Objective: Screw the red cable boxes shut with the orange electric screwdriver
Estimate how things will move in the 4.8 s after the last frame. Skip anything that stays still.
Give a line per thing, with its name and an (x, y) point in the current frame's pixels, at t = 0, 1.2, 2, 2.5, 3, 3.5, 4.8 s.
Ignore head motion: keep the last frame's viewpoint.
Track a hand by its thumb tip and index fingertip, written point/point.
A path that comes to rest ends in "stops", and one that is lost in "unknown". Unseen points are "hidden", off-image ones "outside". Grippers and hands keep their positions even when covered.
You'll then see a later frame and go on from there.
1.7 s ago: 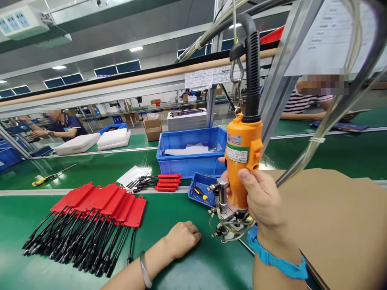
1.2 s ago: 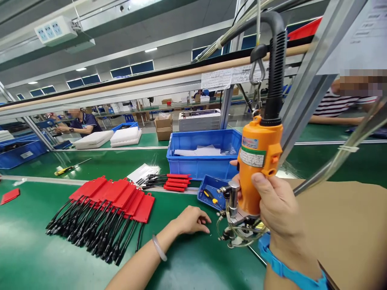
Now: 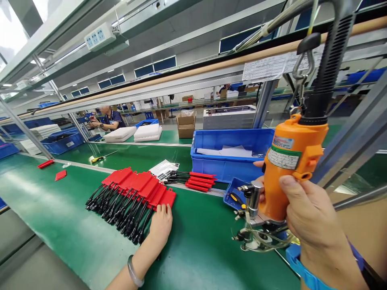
orange electric screwdriver: (289, 168) (244, 168) (269, 151) (247, 144) (231, 159) (249, 147) (260, 141)
red cable box: (167, 200) (206, 225) (207, 223) (207, 221) (207, 221) (211, 224) (206, 218)
left hand: (164, 215)/(169, 208) (206, 239)/(210, 228) (202, 235)/(210, 227) (201, 233)/(211, 226) (201, 234)/(212, 225) (206, 236)/(213, 224) (208, 234)/(208, 219)
right hand: (277, 174)/(260, 166) (238, 175)/(228, 169) (257, 166)/(238, 157) (240, 153)/(227, 146) (225, 166)/(219, 165) (239, 158)/(225, 154) (249, 160)/(229, 152)

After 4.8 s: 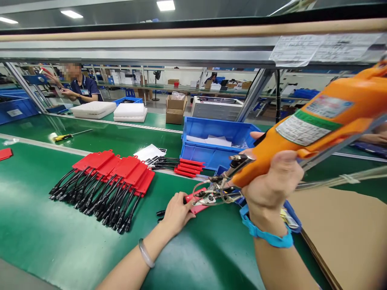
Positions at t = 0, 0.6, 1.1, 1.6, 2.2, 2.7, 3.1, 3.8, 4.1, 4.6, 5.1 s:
orange electric screwdriver: (305, 130) (242, 161) (247, 162) (246, 170) (327, 160) (305, 160) (290, 159) (254, 160) (256, 165) (270, 169) (245, 153)
red cable box: (196, 203) (194, 199) (193, 196) (192, 197) (193, 189) (188, 182) stops
red cable box: hidden hidden hidden hidden hidden (130, 166) (125, 166) (194, 209) (192, 208) (194, 210) (199, 218)
right hand: (288, 151)/(250, 141) (233, 173)/(218, 163) (235, 175)/(219, 164) (236, 182)/(221, 172) (320, 174)/(283, 167) unknown

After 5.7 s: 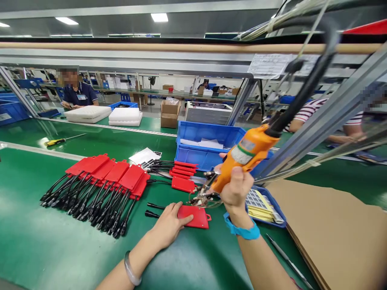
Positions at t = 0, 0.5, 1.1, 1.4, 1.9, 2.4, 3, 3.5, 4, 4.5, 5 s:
orange electric screwdriver: (243, 155) (216, 148) (208, 156) (275, 137) (233, 167) (243, 175) (279, 166) (261, 161) (244, 164) (244, 172) (300, 134)
red cable box: (193, 217) (198, 214) (195, 213) (193, 209) (186, 205) (189, 202) (184, 183) stops
red cable box: (131, 177) (131, 177) (131, 177) (131, 177) (131, 177) (131, 177) (131, 177) (159, 182) (191, 212) (190, 213) (192, 211)
left hand: (183, 225)/(193, 214) (188, 222)/(194, 210) (188, 223)/(194, 211) (189, 223)/(190, 211) (191, 223)/(186, 210) (188, 220)/(189, 211) (163, 180)/(165, 166) (155, 194)/(157, 181) (188, 226)/(191, 213) (189, 228)/(190, 217) (184, 221)/(193, 211)
right hand: (237, 163)/(222, 156) (213, 155)/(202, 148) (205, 165)/(195, 160) (257, 156)/(235, 146) (224, 180)/(212, 169) (235, 189)/(221, 178) (270, 174)/(251, 167) (253, 170)/(237, 161) (237, 173)/(225, 162) (234, 183)/(223, 175) (289, 151)/(256, 144)

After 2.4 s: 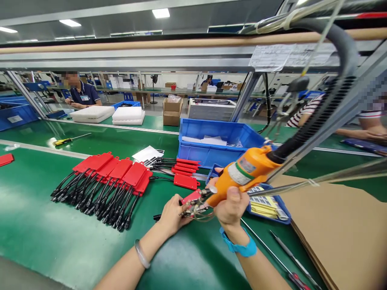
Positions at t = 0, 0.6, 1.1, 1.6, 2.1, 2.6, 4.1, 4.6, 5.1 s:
orange electric screwdriver: (243, 172) (280, 162) (262, 157) (245, 161) (244, 169) (300, 129) (272, 152) (227, 147) (230, 150)
red cable box: (191, 199) (187, 180) stops
red cable box: (134, 174) (134, 174) (161, 179) (193, 210) stops
left hand: (190, 217)/(191, 208) (165, 178)/(167, 164) (158, 191)/(159, 179) (190, 223)/(193, 211) (191, 224)/(193, 214) (186, 218)/(195, 209) (189, 221)/(194, 211) stops
right hand: (235, 185)/(222, 175) (271, 170)/(253, 164) (253, 166)/(238, 158) (238, 170)/(226, 159) (235, 179)/(224, 172) (289, 146)/(256, 139) (255, 168)/(236, 155) (223, 155)/(211, 151) (223, 159)/(212, 154)

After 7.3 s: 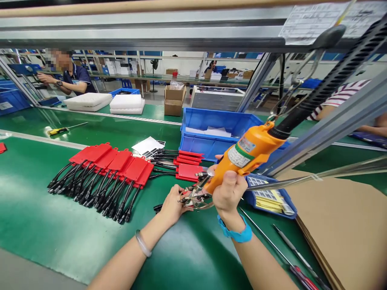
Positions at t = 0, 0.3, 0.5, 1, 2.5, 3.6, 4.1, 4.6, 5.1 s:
orange electric screwdriver: (241, 158) (240, 166) (299, 156) (341, 151) (282, 148) (264, 160) (252, 134) (236, 143) (272, 117)
red cable box: (191, 196) (189, 195) (196, 195) (192, 168) stops
red cable box: (135, 168) (135, 168) (135, 168) (135, 168) (185, 188) (195, 199) (198, 202) (198, 201) (203, 203)
right hand: (231, 167)/(217, 158) (225, 178)/(214, 170) (281, 172)/(250, 154) (342, 160)/(295, 148) (273, 157)/(255, 147) (256, 169)/(239, 160) (245, 144)/(228, 140) (230, 151)/(217, 148) (259, 133)/(236, 124)

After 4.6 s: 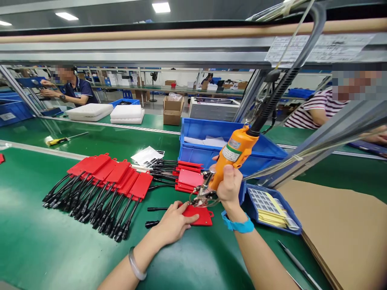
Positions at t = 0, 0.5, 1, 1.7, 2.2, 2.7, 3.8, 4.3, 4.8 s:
orange electric screwdriver: (233, 155) (265, 134) (221, 153) (289, 151) (250, 174) (302, 175) (286, 166) (268, 157) (246, 162)
red cable box: (198, 216) (203, 217) (201, 217) (197, 207) (194, 207) (200, 205) (197, 175) stops
red cable box: (141, 185) (141, 185) (141, 185) (141, 185) (141, 185) (141, 185) (142, 184) (186, 208) (188, 212)
left hand: (189, 225)/(200, 217) (197, 229)/(200, 211) (196, 227)/(201, 212) (195, 226)/(192, 214) (197, 228)/(191, 218) (193, 225)/(195, 210) (144, 194)/(134, 181) (178, 220)/(185, 204) (182, 224)/(188, 211)
right hand: (228, 164)/(215, 160) (254, 149)/(231, 139) (214, 161)/(204, 157) (275, 169)/(244, 155) (238, 187)/(223, 173) (286, 190)/(254, 170) (277, 172)/(260, 163) (261, 167)/(243, 154) (240, 171)/(225, 161)

